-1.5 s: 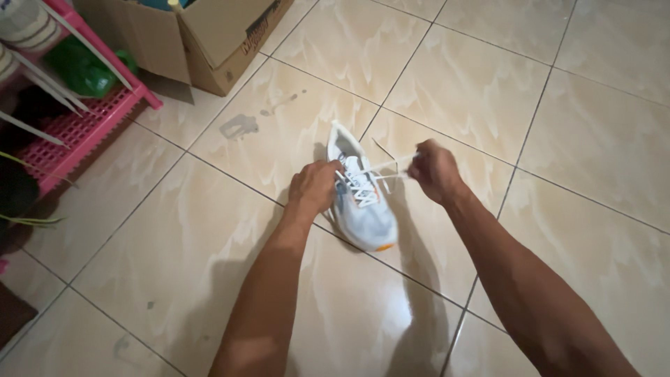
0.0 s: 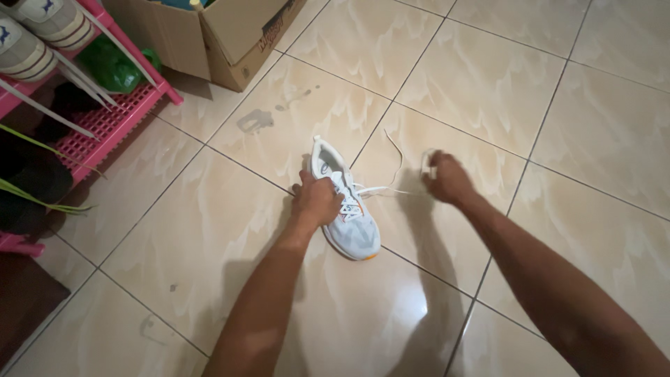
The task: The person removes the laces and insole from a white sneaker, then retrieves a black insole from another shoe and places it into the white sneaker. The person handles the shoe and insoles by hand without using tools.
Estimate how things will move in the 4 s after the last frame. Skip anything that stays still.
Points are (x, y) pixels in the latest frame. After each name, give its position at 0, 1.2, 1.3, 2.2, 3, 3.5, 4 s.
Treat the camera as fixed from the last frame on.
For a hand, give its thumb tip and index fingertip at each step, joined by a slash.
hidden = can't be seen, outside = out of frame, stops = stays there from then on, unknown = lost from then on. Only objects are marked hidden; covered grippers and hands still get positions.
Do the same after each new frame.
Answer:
white shoelace: (377, 191) (357, 199) (356, 200) (337, 186) (336, 190) (333, 192) (332, 194)
left hand: (339, 200)/(331, 193) (348, 182)/(344, 166) (351, 188)/(352, 179) (309, 161)/(310, 180) (325, 144)/(335, 162) (300, 127)/(309, 131) (331, 112)/(353, 120)
right hand: (424, 175)/(432, 165) (362, 189)/(360, 178) (361, 189)/(358, 179) (366, 192)/(363, 181) (363, 193)/(361, 184) (356, 195)/(355, 185) (348, 199)/(346, 178)

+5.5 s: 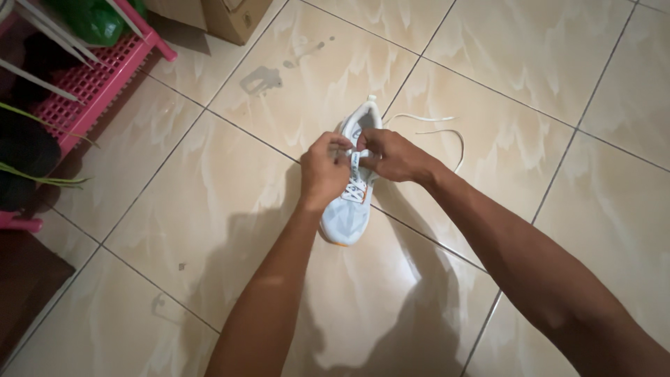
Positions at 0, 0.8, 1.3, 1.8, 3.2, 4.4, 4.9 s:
white sneaker: (353, 183) (376, 140) (409, 56) outside (379, 161) (364, 200) (365, 196)
white shoelace: (357, 176) (367, 162) (382, 190) (416, 253) (394, 168) (373, 208) (370, 195)
left hand: (341, 155)/(344, 143) (333, 103)/(377, 112) (327, 30)/(363, 23) outside (339, 128)/(356, 142) (354, 200)/(344, 187) (350, 190)/(342, 179)
right hand: (361, 163)/(359, 152) (382, 170)/(376, 164) (450, 214)/(446, 217) (479, 228)/(489, 203) (406, 148)/(404, 135) (392, 198)/(385, 186) (376, 174)/(378, 164)

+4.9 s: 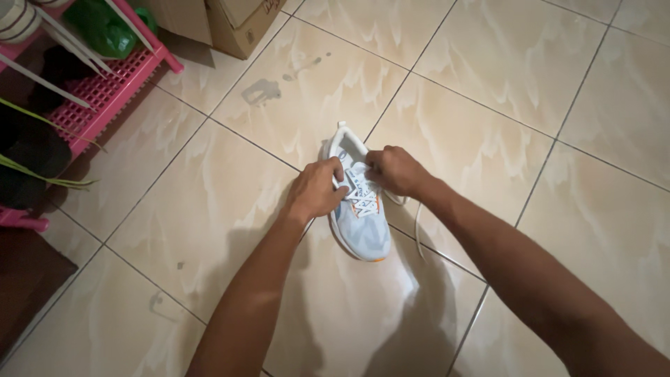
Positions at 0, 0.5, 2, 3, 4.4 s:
white sneaker: (358, 197) (355, 194) (360, 189) (366, 184) (377, 174)
white shoelace: (363, 196) (362, 188) (363, 191) (378, 180) (406, 163)
left hand: (344, 191)/(336, 181) (359, 181)/(354, 177) (346, 176)/(351, 162) (348, 174)/(357, 159) (369, 171)/(374, 156)
right hand: (368, 176)/(371, 167) (375, 190)/(368, 171) (364, 185)/(371, 193) (399, 156)/(392, 159) (475, 134)/(482, 140)

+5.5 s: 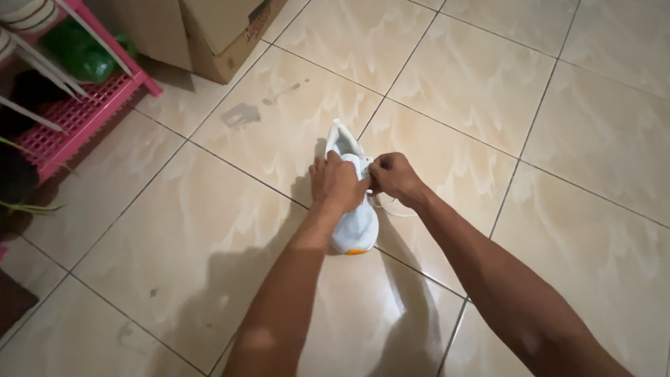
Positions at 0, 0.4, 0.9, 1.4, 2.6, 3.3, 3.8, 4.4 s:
white sneaker: (353, 194) (357, 179) (356, 177) (354, 183) (356, 180) (356, 181) (355, 178) (354, 174)
white shoelace: (380, 201) (344, 172) (378, 196) (349, 185) (303, 198) (304, 195) (375, 179) (406, 167)
left hand: (369, 179)/(353, 176) (299, 152)/(305, 151) (362, 183)/(361, 178) (334, 175)/(339, 177) (350, 208)/(361, 174) (349, 220)/(349, 177) (342, 214)/(337, 175) (356, 196)/(341, 175)
right hand: (370, 164)/(370, 175) (384, 158)/(382, 167) (372, 168)/(372, 179) (379, 169)/(382, 176) (358, 202)/(356, 191) (357, 210)/(355, 197) (409, 176)/(405, 174) (473, 87)/(456, 88)

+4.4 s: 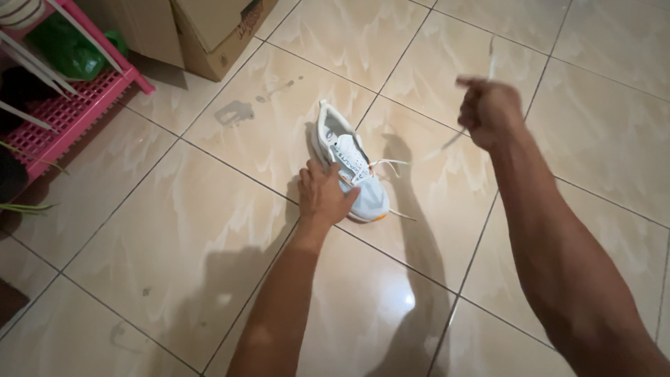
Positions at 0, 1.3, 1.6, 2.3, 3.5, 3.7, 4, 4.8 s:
white sneaker: (351, 170) (342, 159) (341, 162) (330, 160) (333, 162) (327, 158) (325, 157) (321, 155)
white shoelace: (403, 162) (344, 154) (301, 160) (311, 165) (381, 181) (380, 187) (336, 202) (398, 223)
left hand: (352, 192)/(337, 171) (290, 117)/(300, 132) (96, 49)/(110, 65) (338, 20)/(336, 22) (347, 223)/(310, 189) (345, 205)/(309, 185) (346, 207)/(308, 184) (336, 209)/(294, 184)
right hand: (472, 82)/(454, 82) (374, 161)/(378, 164) (369, 169)/(377, 172) (353, 176)/(359, 183) (334, 201)/(339, 199) (334, 221)/(339, 216) (328, 278)/(329, 274) outside

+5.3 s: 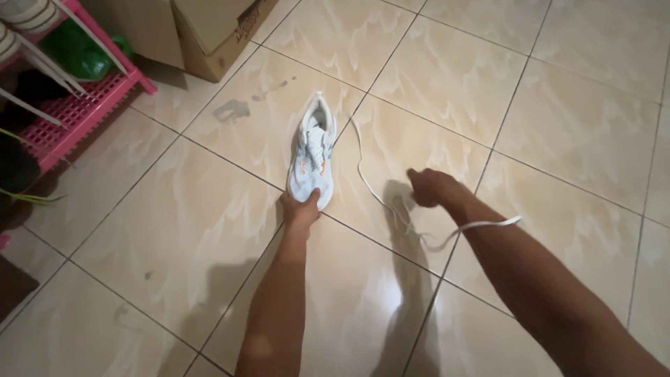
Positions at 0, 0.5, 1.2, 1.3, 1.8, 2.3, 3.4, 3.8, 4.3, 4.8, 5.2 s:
white sneaker: (312, 155) (329, 136) (374, 108) (391, 98) (403, 85) (428, 72) (396, 54) (396, 43) (395, 46) (389, 50) (380, 66)
white shoelace: (414, 228) (425, 215) stops
left hand: (319, 191)/(291, 191) (322, 177)/(301, 173) (330, 136)/(304, 113) (334, 136)/(309, 107) (318, 102)/(302, 72) (354, 85)/(328, 26) (307, 37)/outside (289, 36)/outside (298, 32)/outside (293, 27)/outside (294, 29)/(283, 6)
right hand: (412, 194)/(412, 183) (471, 161)/(473, 161) (392, 100)/(416, 97) (399, 90)/(412, 89) (433, 98)/(422, 100) (521, 82)/(491, 61) (464, 56)/(435, 49) (434, 106)/(437, 68) (447, 93)/(447, 51) (427, 77)/(430, 34) (424, 89)/(418, 63)

